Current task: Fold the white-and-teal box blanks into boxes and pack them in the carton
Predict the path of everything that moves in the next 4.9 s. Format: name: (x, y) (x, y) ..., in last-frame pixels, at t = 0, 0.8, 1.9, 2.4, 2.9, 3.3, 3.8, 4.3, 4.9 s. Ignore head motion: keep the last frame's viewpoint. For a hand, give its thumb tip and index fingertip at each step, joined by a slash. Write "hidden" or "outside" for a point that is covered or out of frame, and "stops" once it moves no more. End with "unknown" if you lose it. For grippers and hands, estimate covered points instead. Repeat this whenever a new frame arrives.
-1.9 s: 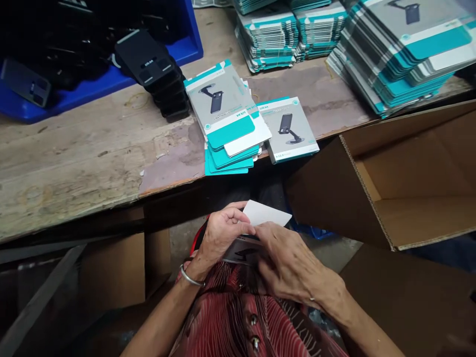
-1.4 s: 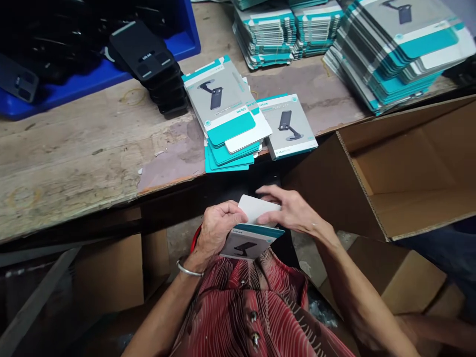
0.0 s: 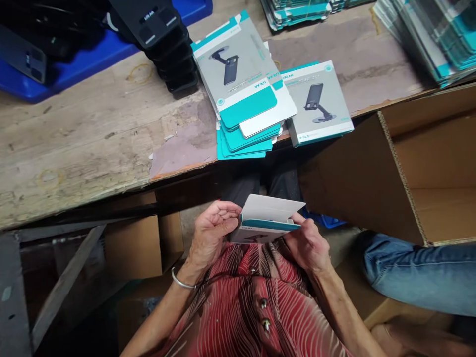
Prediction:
white-and-teal product box: (266, 222) (260, 213) (262, 214) (260, 220) (264, 223) (268, 223) (265, 224) (250, 221) (251, 218)
left hand: (240, 218)/(235, 208) (246, 203)/(245, 189) (254, 220)/(257, 226) (251, 231)/(258, 223) (249, 216)/(255, 219) (254, 216)/(261, 221) (258, 222)/(259, 214) (237, 203)/(236, 199) (238, 200)/(237, 192)
right hand: (302, 219)/(274, 216) (276, 206)/(274, 201) (255, 197)/(249, 208) (247, 212)/(254, 209) (270, 214)/(285, 218) (286, 213)/(277, 219) (272, 220)/(275, 218) (282, 208)/(275, 193) (265, 205)/(262, 196)

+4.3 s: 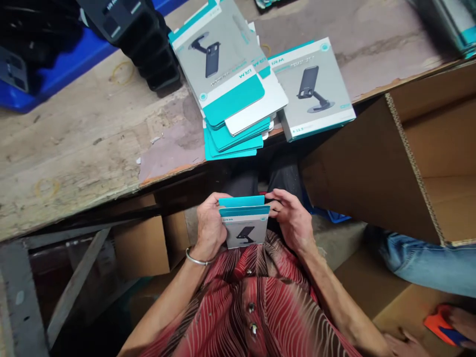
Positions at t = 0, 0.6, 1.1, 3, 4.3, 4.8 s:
white-and-teal product box: (245, 223) (246, 220) (245, 231) (260, 213) (268, 272) (233, 220)
white-and-teal product box: (312, 89) (312, 89) (312, 89) (312, 89) outside hidden
left hand: (231, 205)/(230, 200) (231, 202)/(230, 194) (237, 211)/(226, 196) (226, 186)/(226, 180) (222, 250)/(319, 224) (222, 205)/(259, 198)
right hand: (277, 209)/(271, 192) (261, 206)/(257, 197) (266, 213)/(270, 204) (293, 195)/(299, 164) outside unknown

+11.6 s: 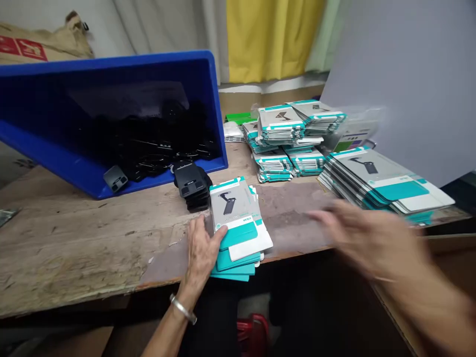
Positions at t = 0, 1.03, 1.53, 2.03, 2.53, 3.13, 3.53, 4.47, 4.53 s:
white-and-teal box blank: (237, 215) outside outside outside outside outside outside outside outside
left hand: (221, 222)/(209, 212) (234, 322)/(287, 326) unknown
right hand: (274, 209)/(281, 210) outside (238, 329)/(253, 310) outside (285, 339)/(297, 340) (298, 351)/(305, 315) outside (275, 353)/(270, 345) (273, 355)/(270, 338)

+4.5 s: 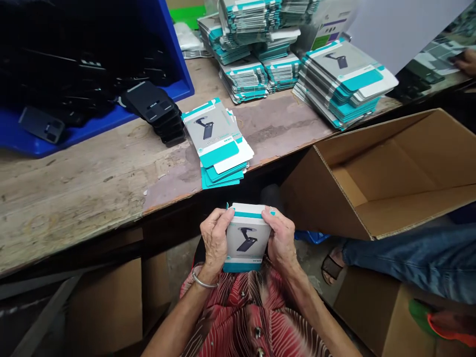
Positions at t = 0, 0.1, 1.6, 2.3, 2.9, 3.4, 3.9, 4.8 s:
white-and-teal box blank: (246, 239) (246, 238) (248, 227) (238, 236) (243, 237) (244, 240) (251, 245) (238, 249)
left hand: (230, 210)/(230, 223) (229, 210)/(228, 226) (235, 210)/(239, 206) (234, 223)/(242, 217) (240, 225)/(240, 225) (241, 225)/(241, 235) (242, 241)/(244, 245) (237, 263)/(235, 237)
right hand: (262, 211)/(258, 212) (260, 212)/(257, 209) (260, 210)/(256, 203) (252, 218)/(249, 216) (249, 225)/(249, 224) (250, 223)/(252, 223) (257, 254)/(245, 227) unknown

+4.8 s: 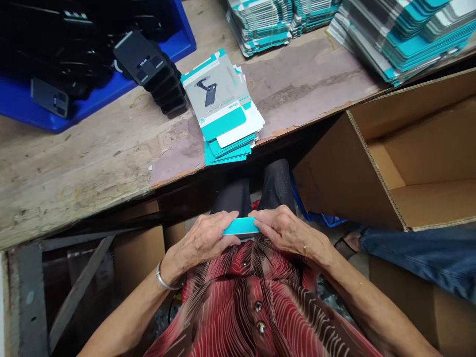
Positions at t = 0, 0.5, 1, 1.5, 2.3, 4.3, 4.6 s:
white-and-teal box blank: (241, 228) (220, 212) (231, 205) (255, 217) (263, 227) (220, 222) (237, 237)
black folding phone stand: (139, 58) (139, 58) (139, 58) (139, 58) (139, 58) (130, 41) (264, 190)
left hand: (239, 241)/(239, 216) (200, 211)/(194, 199) (197, 213)/(200, 206) (211, 225)/(194, 205) (262, 237)/(258, 224) (204, 217)/(215, 214) (230, 222)/(239, 212)

